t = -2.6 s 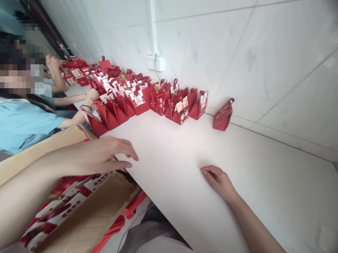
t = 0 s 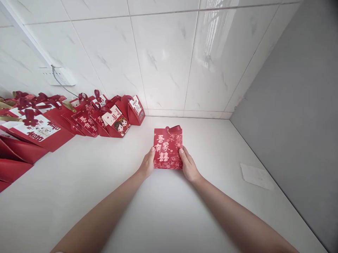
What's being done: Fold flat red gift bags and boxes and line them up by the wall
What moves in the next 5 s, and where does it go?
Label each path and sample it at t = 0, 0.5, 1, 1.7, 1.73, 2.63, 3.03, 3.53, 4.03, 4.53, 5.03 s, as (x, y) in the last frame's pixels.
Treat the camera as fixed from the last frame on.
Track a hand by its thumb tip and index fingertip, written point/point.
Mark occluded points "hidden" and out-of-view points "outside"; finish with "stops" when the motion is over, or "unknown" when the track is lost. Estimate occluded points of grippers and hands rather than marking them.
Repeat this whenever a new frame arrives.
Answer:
left hand: (153, 146)/(164, 146) (165, 163)/(165, 144) (157, 148)/(165, 145) (155, 146)/(161, 146) (155, 146)/(162, 145) (159, 150)/(164, 150) stops

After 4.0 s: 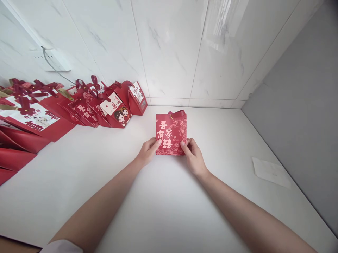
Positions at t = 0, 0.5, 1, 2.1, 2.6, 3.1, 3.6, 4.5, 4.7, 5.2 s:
red floral gift box with pale lettering: (171, 134) (172, 134) (171, 134) (170, 136) (169, 135) (169, 135) (164, 135) (167, 132) (167, 134) (164, 140)
left hand: (161, 140)/(166, 140) (161, 140)/(166, 140) (161, 140)/(165, 143) (164, 150)/(165, 128) (162, 146)/(168, 130) (162, 146)/(168, 130) (155, 140)/(165, 134) (156, 136)/(159, 128) (159, 138)/(160, 131) (145, 130)/(153, 123)
right hand: (183, 141)/(184, 147) (183, 141)/(184, 147) (183, 142)/(184, 147) (170, 156)/(172, 134) (171, 154)/(173, 134) (171, 154)/(172, 137) (175, 151)/(174, 136) (177, 146)/(173, 136) (177, 146)/(173, 137) (175, 149)/(171, 142)

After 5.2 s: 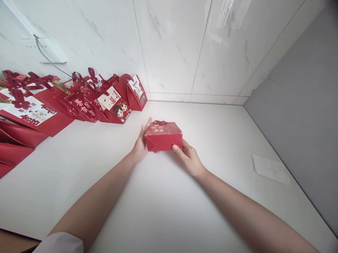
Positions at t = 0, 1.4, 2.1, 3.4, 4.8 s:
red floral gift box with pale lettering: (163, 136) (170, 125) (166, 127) (169, 130) (171, 133)
left hand: (143, 125)/(152, 119) (153, 131)/(157, 121) (169, 147)/(148, 118) (165, 142)/(157, 121) (165, 150)/(163, 125)
right hand: (175, 145)/(170, 138) (179, 147)/(174, 134) (181, 147)/(177, 146) (192, 139)/(193, 129) (184, 143)/(196, 138)

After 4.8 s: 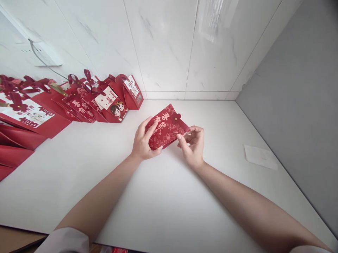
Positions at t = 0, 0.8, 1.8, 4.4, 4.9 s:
red floral gift box with pale lettering: (166, 128) (165, 125) (160, 123) hidden outside
left hand: (162, 145)/(158, 121) (162, 142)/(156, 121) (162, 136)/(151, 118) unknown
right hand: (178, 136)/(189, 131) (180, 135)/(188, 128) (171, 138)/(170, 130) outside outside

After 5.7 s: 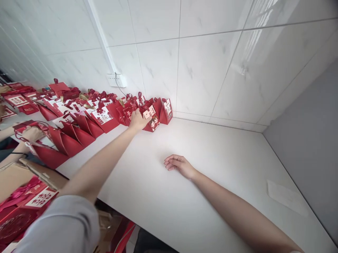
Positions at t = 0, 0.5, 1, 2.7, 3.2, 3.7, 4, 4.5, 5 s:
red gift box with cartoon couple and cream flap: (150, 118) (162, 127) (181, 146) (182, 144) stops
left hand: (151, 119)/(142, 111) (160, 134)/(157, 129) (172, 140)/(180, 140) stops
right hand: (168, 161)/(165, 162) (173, 154)/(176, 146) (192, 147)/(189, 140) (193, 147)/(189, 142) (193, 148)/(192, 138) (193, 148)/(198, 135) (194, 148)/(195, 135) (194, 148)/(196, 135) (194, 147)/(192, 145)

